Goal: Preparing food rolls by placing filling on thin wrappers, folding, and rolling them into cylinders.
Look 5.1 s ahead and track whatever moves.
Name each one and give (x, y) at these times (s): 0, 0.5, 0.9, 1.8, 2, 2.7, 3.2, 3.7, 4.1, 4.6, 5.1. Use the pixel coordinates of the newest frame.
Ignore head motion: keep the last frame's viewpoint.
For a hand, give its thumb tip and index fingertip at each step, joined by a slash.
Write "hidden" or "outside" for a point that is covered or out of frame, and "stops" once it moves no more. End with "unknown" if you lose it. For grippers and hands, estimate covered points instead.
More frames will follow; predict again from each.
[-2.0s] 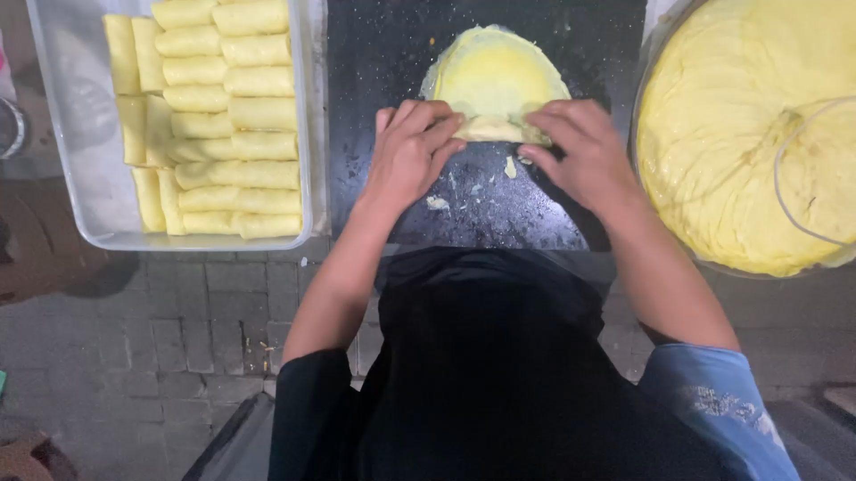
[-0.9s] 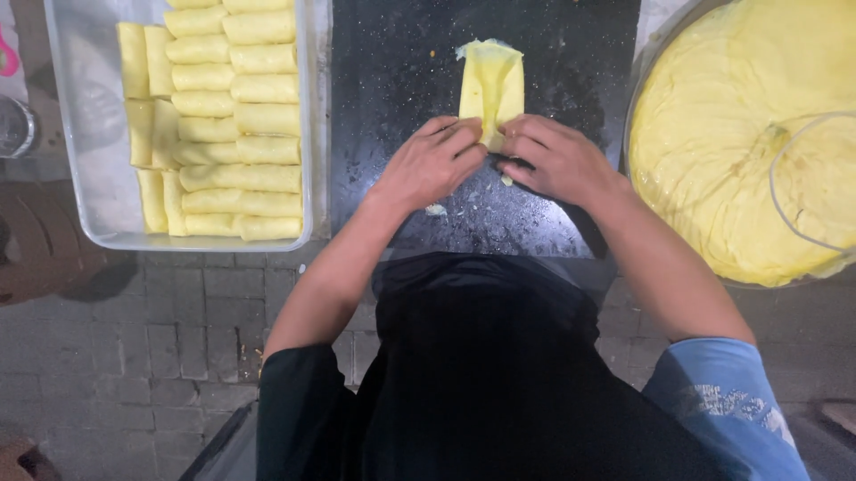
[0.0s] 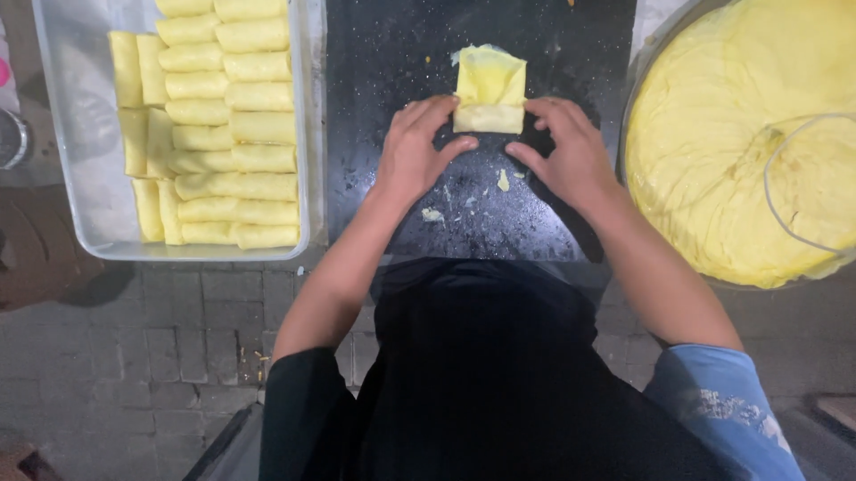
yellow wrapper roll: (490, 94) (488, 88) (490, 86) (490, 71) (492, 70) (486, 49) (489, 76) (459, 182) (280, 119) outside outside
left hand: (475, 147)/(457, 99) (477, 105)/(479, 93) (481, 84)/(474, 77) (475, 57)/(472, 40) (484, 90)/(475, 61) (458, 18)/(452, 8) (476, 93)/(474, 61) (441, 214)/(438, 178) (252, 157)/(254, 104) outside outside
right hand: (510, 151)/(526, 106) (510, 101)/(518, 100) (491, 128)/(496, 98) (493, 100)/(496, 68) (500, 84)/(500, 51) (481, 78)/(481, 37) (488, 93)/(481, 65) (460, 226)/(438, 153) (286, 187)/(261, 97) outside outside

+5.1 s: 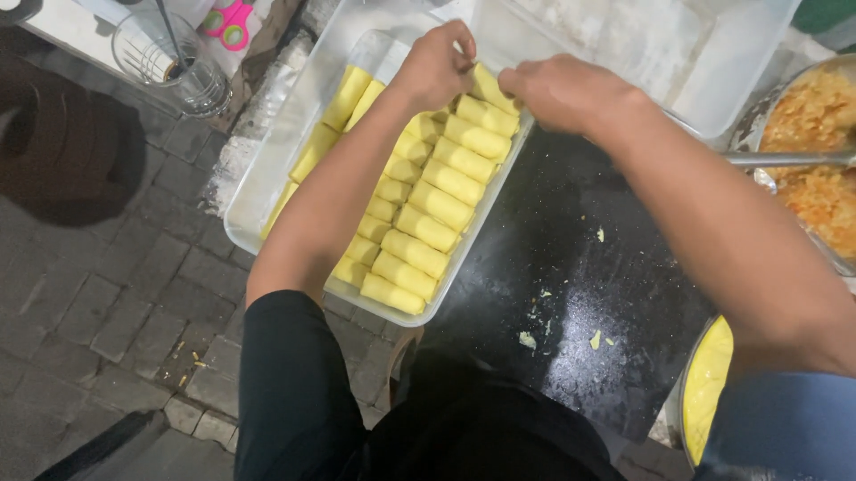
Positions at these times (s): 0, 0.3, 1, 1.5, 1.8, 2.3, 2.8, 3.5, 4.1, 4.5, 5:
yellow wrapper roll: hidden hidden hidden hidden hidden (821, 350) (824, 347) (837, 351) (837, 351) (837, 368) (763, 367)
left hand: (467, 79)/(469, 59) (477, 69)/(462, 85) (434, 71)/(430, 74) (762, 353)/(735, 319) (811, 367)/(802, 348) outside (845, 311)/(848, 325) outside (852, 325)/outside (851, 333)/(847, 333) (792, 330)/(796, 315)
right hand: (554, 101)/(529, 101) (547, 102)/(518, 91) outside outside outside outside outside outside outside outside (804, 405)/(808, 387)

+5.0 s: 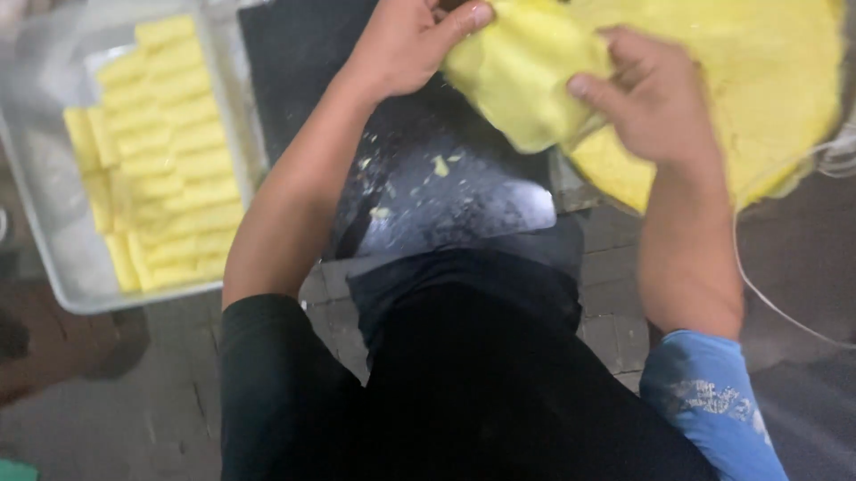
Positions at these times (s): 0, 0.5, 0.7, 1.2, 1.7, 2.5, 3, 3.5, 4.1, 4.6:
yellow wrapper roll: (527, 72) (412, 152) (416, 134) (422, 133) (426, 130) (419, 129) stops
left hand: (485, 15)/outside (389, 93)/(390, 93) (392, 67)/(396, 66) (416, 129)/(417, 92) (392, 145)/(383, 99) (405, 217)/(387, 178) stops
right hand: (568, 77)/(568, 56) (457, 139)/(444, 116) (463, 115)/(453, 88) (449, 143)/(440, 104) (515, 49)/(513, 26) outside outside outside outside outside

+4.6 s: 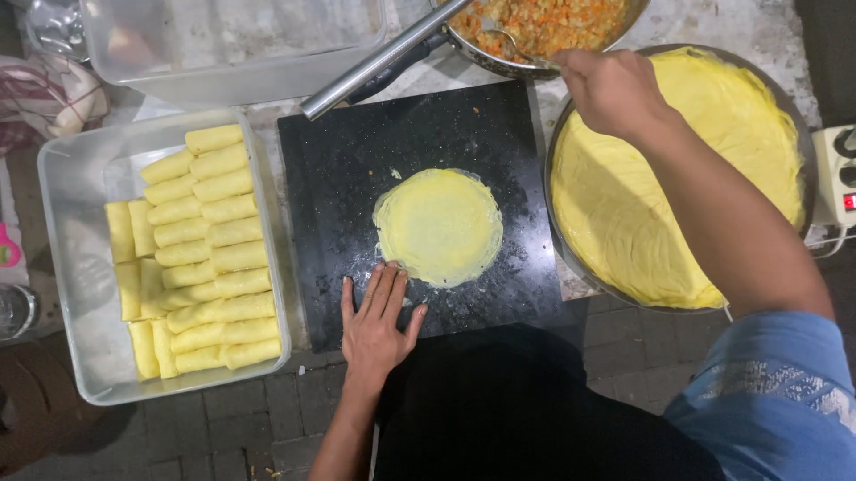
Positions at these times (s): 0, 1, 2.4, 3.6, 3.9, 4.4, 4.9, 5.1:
metal spoon: (512, 41) (546, 92) (495, 247) (492, 245) (473, 252) (496, 250) (522, 166) (533, 130)
portion of orange vegetable filling: hidden (525, 83) (454, 248) (443, 251) (439, 254) (444, 253) stops
left hand: (425, 304)/(405, 272) (421, 304)/(403, 273) (455, 271)/(440, 239) (444, 274)/(442, 263) (439, 269)/(434, 258) (434, 262)/(429, 252) (449, 264)/(442, 241) (443, 267)/(431, 236)
right hand: (571, 68)/(557, 56) (572, 137)/(576, 129) (532, 278)/(519, 268) (528, 282)/(518, 269) (515, 285)/(505, 273) (538, 280)/(527, 265) (614, 60)/(605, 61) (579, 48)/(560, 47)

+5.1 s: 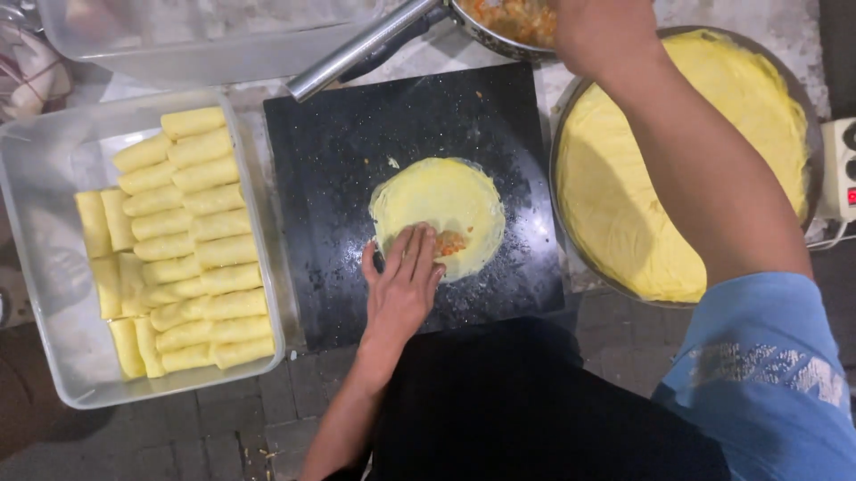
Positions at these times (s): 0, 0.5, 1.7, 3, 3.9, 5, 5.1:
metal spoon: (539, 118) (576, 7) (486, 232) hidden hidden hidden hidden
portion of orange vegetable filling: (445, 243) (445, 243) (461, 229) (442, 244) (442, 246) hidden hidden
left hand: (442, 262)/(429, 231) (441, 265)/(424, 231) (467, 250)/(463, 234) (425, 261)/(420, 242) (441, 267)/(435, 267) (410, 229)/(398, 214) (415, 237)/(406, 223)
right hand: (589, 28)/(568, 26) (608, 19)/(609, 15) (531, 257)/(514, 243) (598, 119)/(601, 114) (456, 267)/(466, 256) (476, 221)/(476, 205) (478, 226)/(479, 210)

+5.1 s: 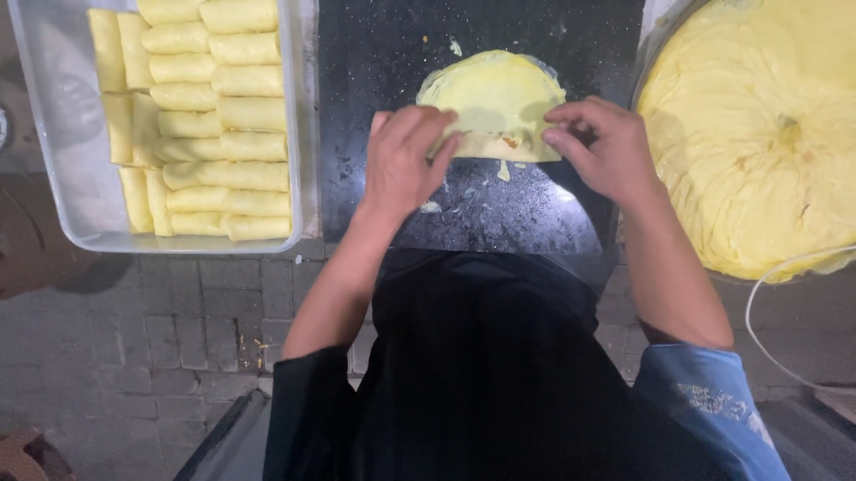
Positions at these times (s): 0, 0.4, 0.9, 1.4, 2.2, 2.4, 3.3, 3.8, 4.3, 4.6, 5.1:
yellow wrapper roll: (491, 107) (493, 101) (493, 100) (489, 103) (492, 100) (492, 101) (491, 107) (489, 101) (492, 91) (492, 91) (495, 82)
left hand: (465, 138)/(459, 119) (490, 141)/(492, 132) (470, 161)/(460, 128) (450, 143)/(451, 144) (481, 154)/(485, 135) (487, 162)/(495, 141) (474, 160)/(503, 155) (490, 144)/(511, 121) (470, 112)/(458, 73) (483, 138)/(486, 113) (487, 120)/(489, 85)
right hand: (538, 141)/(544, 122) (500, 146)/(500, 126) (527, 159)/(533, 125) (532, 141)/(527, 135) (499, 159)/(492, 122) (504, 164)/(501, 124) (509, 49)/(504, 43) (505, 158)/(511, 123) (514, 129)/(535, 82) (499, 139)/(505, 116) (514, 70)/(518, 56)

